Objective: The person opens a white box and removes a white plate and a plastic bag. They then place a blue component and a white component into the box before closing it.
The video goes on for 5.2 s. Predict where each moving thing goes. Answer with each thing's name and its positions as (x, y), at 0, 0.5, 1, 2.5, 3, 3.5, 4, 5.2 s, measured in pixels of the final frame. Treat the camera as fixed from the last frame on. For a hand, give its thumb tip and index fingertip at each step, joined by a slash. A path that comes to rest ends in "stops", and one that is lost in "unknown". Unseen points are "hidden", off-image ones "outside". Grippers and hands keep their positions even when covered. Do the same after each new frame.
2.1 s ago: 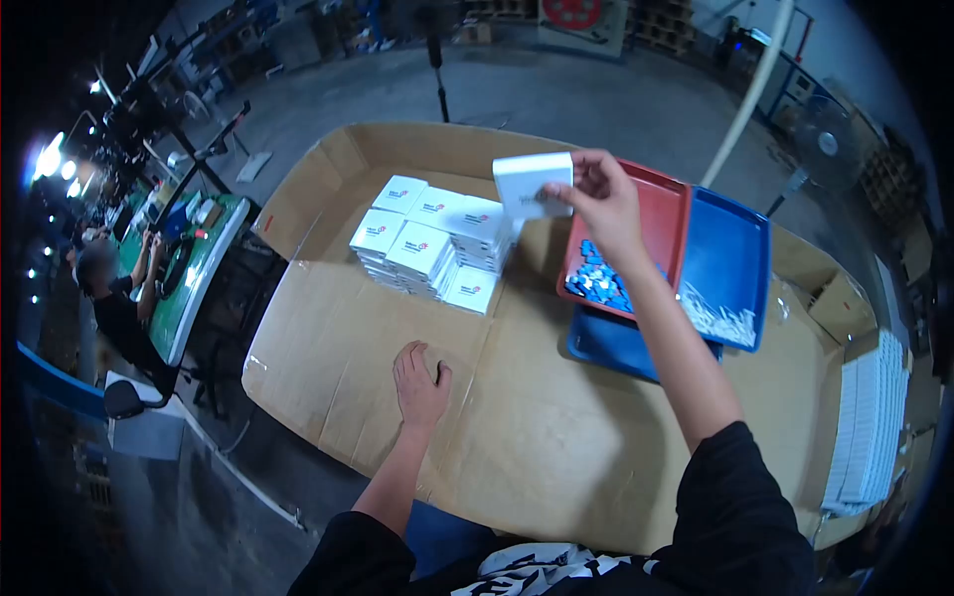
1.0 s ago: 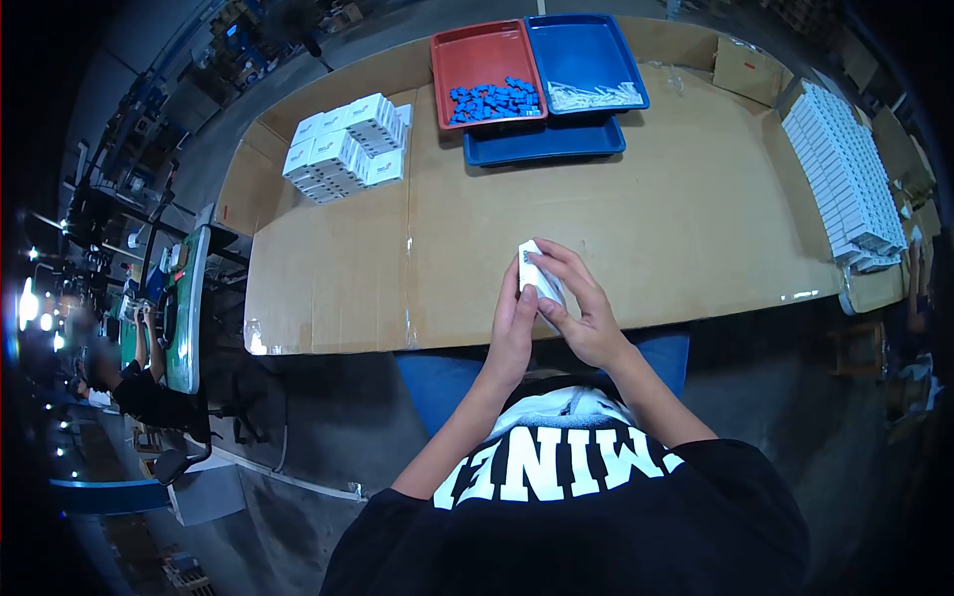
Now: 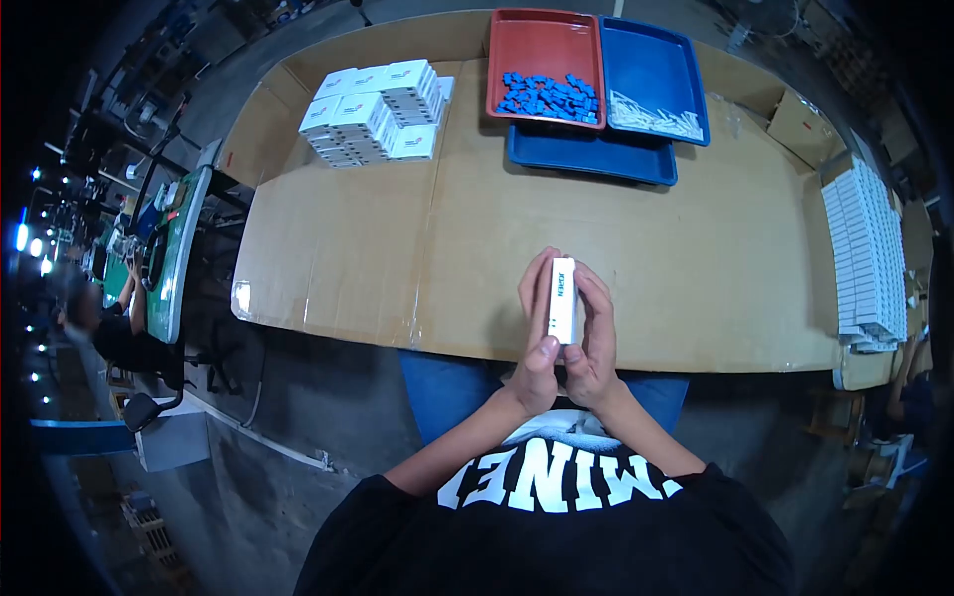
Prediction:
white plastic box: (562, 299) (549, 322) (540, 318) (516, 295) (496, 294) (525, 296) (527, 303) (511, 284)
white square cover plate: (566, 325) (556, 326) (547, 324) hidden (503, 291) (530, 300) (533, 308) (520, 283)
left hand: (556, 344)/(549, 259) (528, 296)/(563, 300) (519, 297)/(554, 294) (534, 336)/(488, 269) (463, 274)/(511, 264) (505, 274)/(543, 278) (509, 280)/(543, 282) (509, 286)/(508, 250)
right hand: (570, 349)/(575, 272) (538, 371)/(544, 289) (534, 361)/(531, 291) (541, 324)/(520, 262) (501, 317)/(511, 243) (508, 338)/(520, 260) (515, 341)/(522, 275) (528, 313)/(530, 262)

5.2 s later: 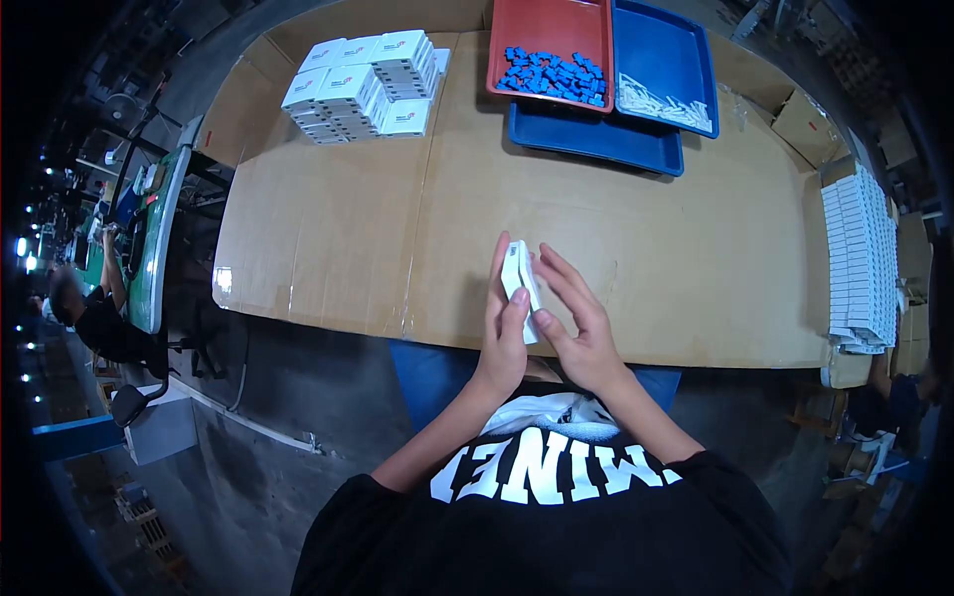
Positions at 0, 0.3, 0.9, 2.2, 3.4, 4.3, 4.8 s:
white plastic box: (517, 283) (519, 288) (513, 290) (552, 314) (564, 292) (546, 304) (554, 324)
white square cover plate: (528, 282) hidden hidden (568, 318) hidden (559, 305) (568, 327)
left hand: (518, 287)/(514, 244) (534, 330)/(496, 249) (525, 314)/(498, 254) (527, 281)/(573, 280) (577, 324)/(544, 249) (548, 347)/(526, 257) (530, 284)/(583, 283)
right hand: (538, 318)/(540, 260) (536, 304)/(531, 272) (522, 314)/(518, 266) (542, 375)/(563, 274) (569, 316)/(569, 268) (572, 311)/(551, 271) (551, 370)/(564, 288)

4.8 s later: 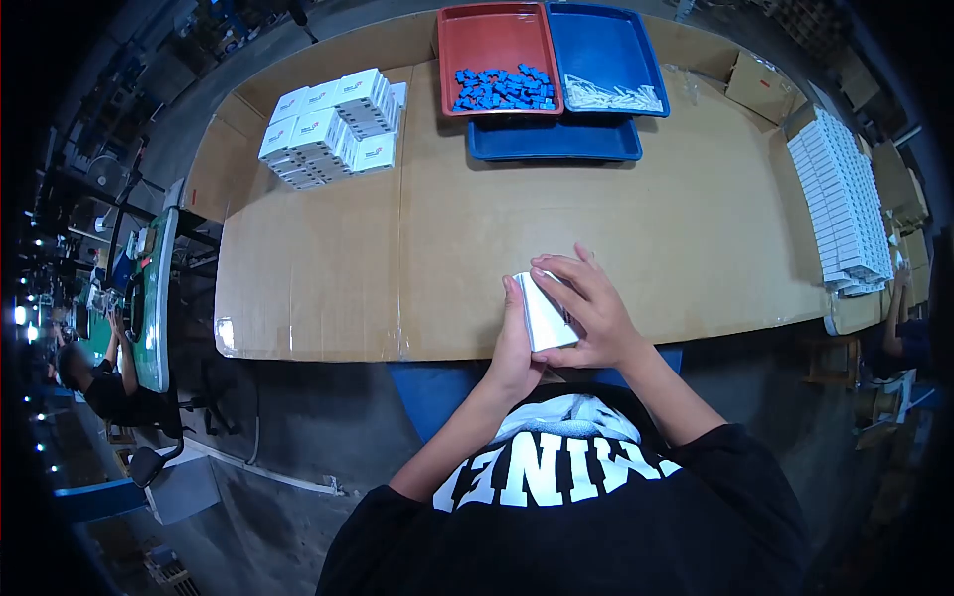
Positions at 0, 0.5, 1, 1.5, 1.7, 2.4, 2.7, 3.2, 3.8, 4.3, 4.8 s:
white plastic box: (532, 313) (539, 295) (505, 287) (516, 282) (520, 285) (522, 297) (524, 303) (519, 296) (523, 308) (530, 307) (506, 307)
white square cover plate: (546, 313) (557, 294) (515, 287) (525, 285) (531, 287) (533, 298) (536, 302) (531, 301) (541, 308) (543, 306) (515, 300)
left hand: (501, 278)/(555, 272) (504, 288)/(552, 277) (485, 277)/(515, 272) (507, 272)/(524, 277) (515, 273)/(535, 285) (539, 323)/(501, 259) (529, 320)/(491, 255) (521, 324)/(493, 250) (527, 348)/(502, 260) (549, 345)/(498, 257) (520, 340)/(488, 268)
right hand: (537, 358)/(533, 275) (552, 335)/(547, 260) (532, 326)/(525, 284) (540, 313)/(536, 283) (542, 314)/(541, 287) (557, 298)/(542, 292) (536, 321)/(533, 284) (534, 339)/(534, 287) (550, 352)/(542, 301) (546, 288)/(519, 276) (513, 313)/(508, 278)

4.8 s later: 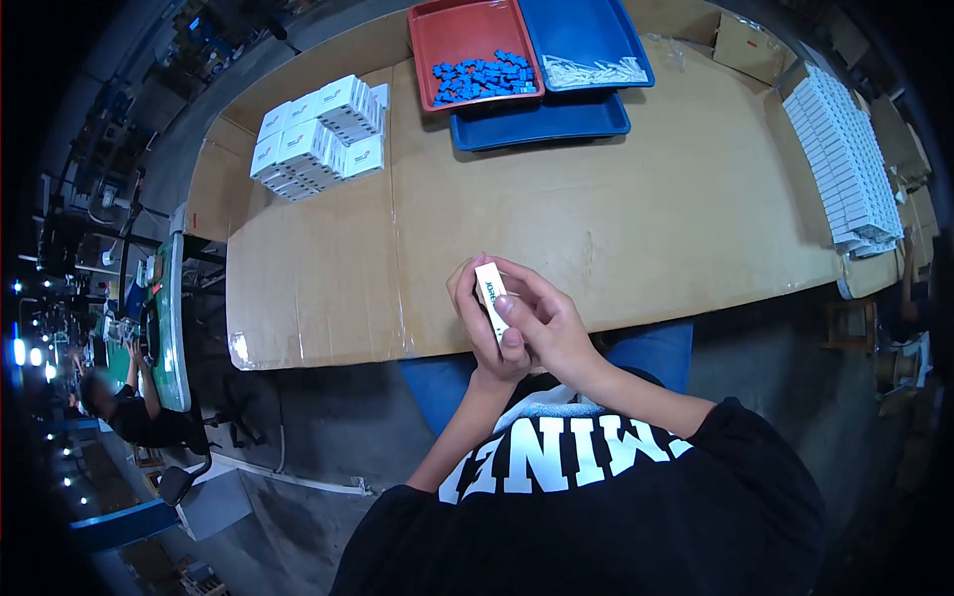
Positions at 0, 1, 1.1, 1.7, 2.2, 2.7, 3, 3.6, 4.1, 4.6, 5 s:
white plastic box: (492, 297) (483, 288) (477, 289) (517, 312) (526, 274) (501, 278) (506, 278) (505, 285) (520, 274) (491, 277) (494, 287)
white square cover plate: (501, 289) (497, 284) (494, 289) (526, 312) (535, 268) (511, 276) (517, 278) (513, 282) (531, 272) (504, 280) (510, 282)
left hand: (506, 329)/(473, 260) (506, 329)/(463, 253) (470, 308)/(470, 254) (487, 275)/(532, 264) (504, 283)/(533, 257) (490, 267)/(523, 267) (498, 270)/(528, 282) (488, 264)/(526, 276) (529, 304)/(486, 237) (484, 300)/(475, 241) (480, 298)/(483, 243)
right hand: (498, 302)/(494, 267) (512, 284)/(496, 260) (503, 309)/(501, 262) (518, 343)/(505, 279) (551, 261)/(522, 240) (530, 307)/(514, 271) (533, 305)/(521, 275) (531, 283)/(522, 281) (528, 283)/(528, 262) (513, 321)/(507, 271) (520, 319)/(513, 273)

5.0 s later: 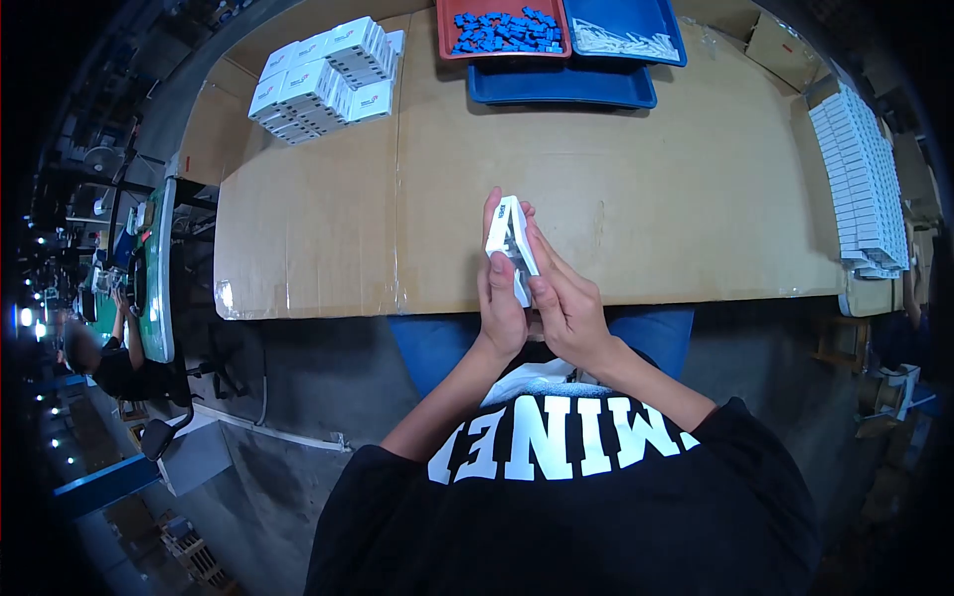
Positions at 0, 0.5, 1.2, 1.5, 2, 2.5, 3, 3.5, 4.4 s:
white plastic box: (505, 246) (528, 243) (506, 252) (505, 260) (513, 243) (516, 290) (495, 321) (498, 265) (510, 207)
white square cover plate: (523, 241) (537, 241) (517, 248) (517, 252) (525, 241) (528, 293) (506, 322) (572, 220) (577, 202)
left hand: (491, 256)/(496, 197) (538, 276)/(492, 195) (514, 283)/(491, 215) (509, 286)/(492, 219) (544, 282)/(488, 203) (479, 254)/(534, 248) (468, 285)/(516, 283) (458, 246)/(503, 233) (520, 233)/(489, 192)
right hand: (530, 283)/(527, 232) (553, 244)/(533, 220) (520, 265)/(509, 227) (518, 268)/(509, 230) (532, 251)/(517, 223) (517, 329)/(511, 245) (489, 353)/(474, 288) (557, 210)/(572, 179) (579, 204)/(582, 190)

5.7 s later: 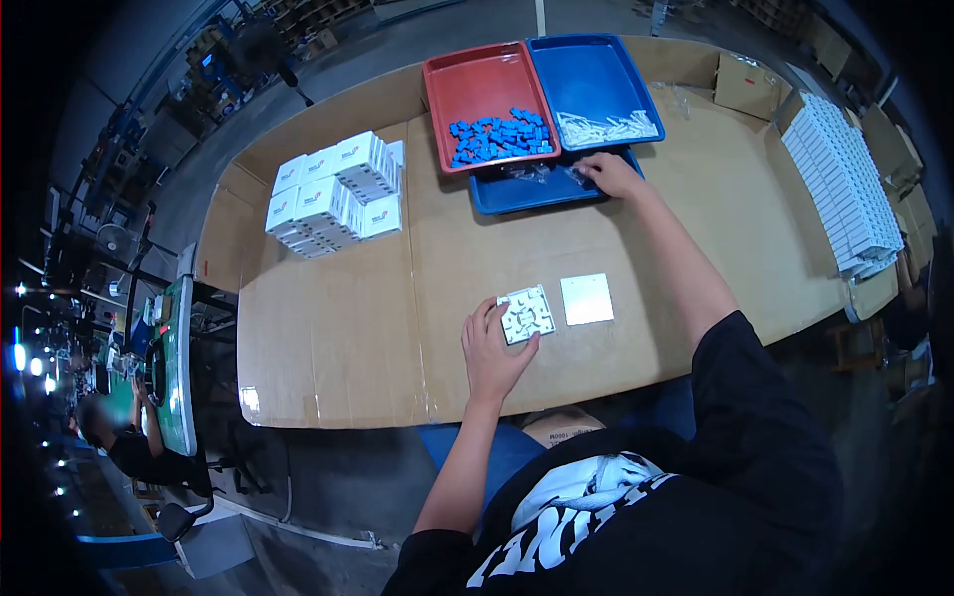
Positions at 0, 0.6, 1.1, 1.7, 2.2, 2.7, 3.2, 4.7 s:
small clear plastic bag: (581, 176) (628, 219) (611, 392) (626, 410) (598, 403) (588, 429) (596, 431) (594, 417)
left hand: (534, 337)/(505, 307) (533, 338)/(506, 309) (594, 385)/(605, 362) (621, 417)/(620, 384) (593, 404)/(585, 374) (585, 407)/(591, 382) (600, 414)/(614, 409) (591, 406)/(599, 402)
right hand: (582, 169)/(578, 167) (633, 200)/(616, 191) (612, 375)/(600, 332) (616, 391)/(601, 350) (618, 403)/(594, 377) (625, 416)/(614, 388) (608, 437)/(601, 428) (601, 430)/(593, 427)

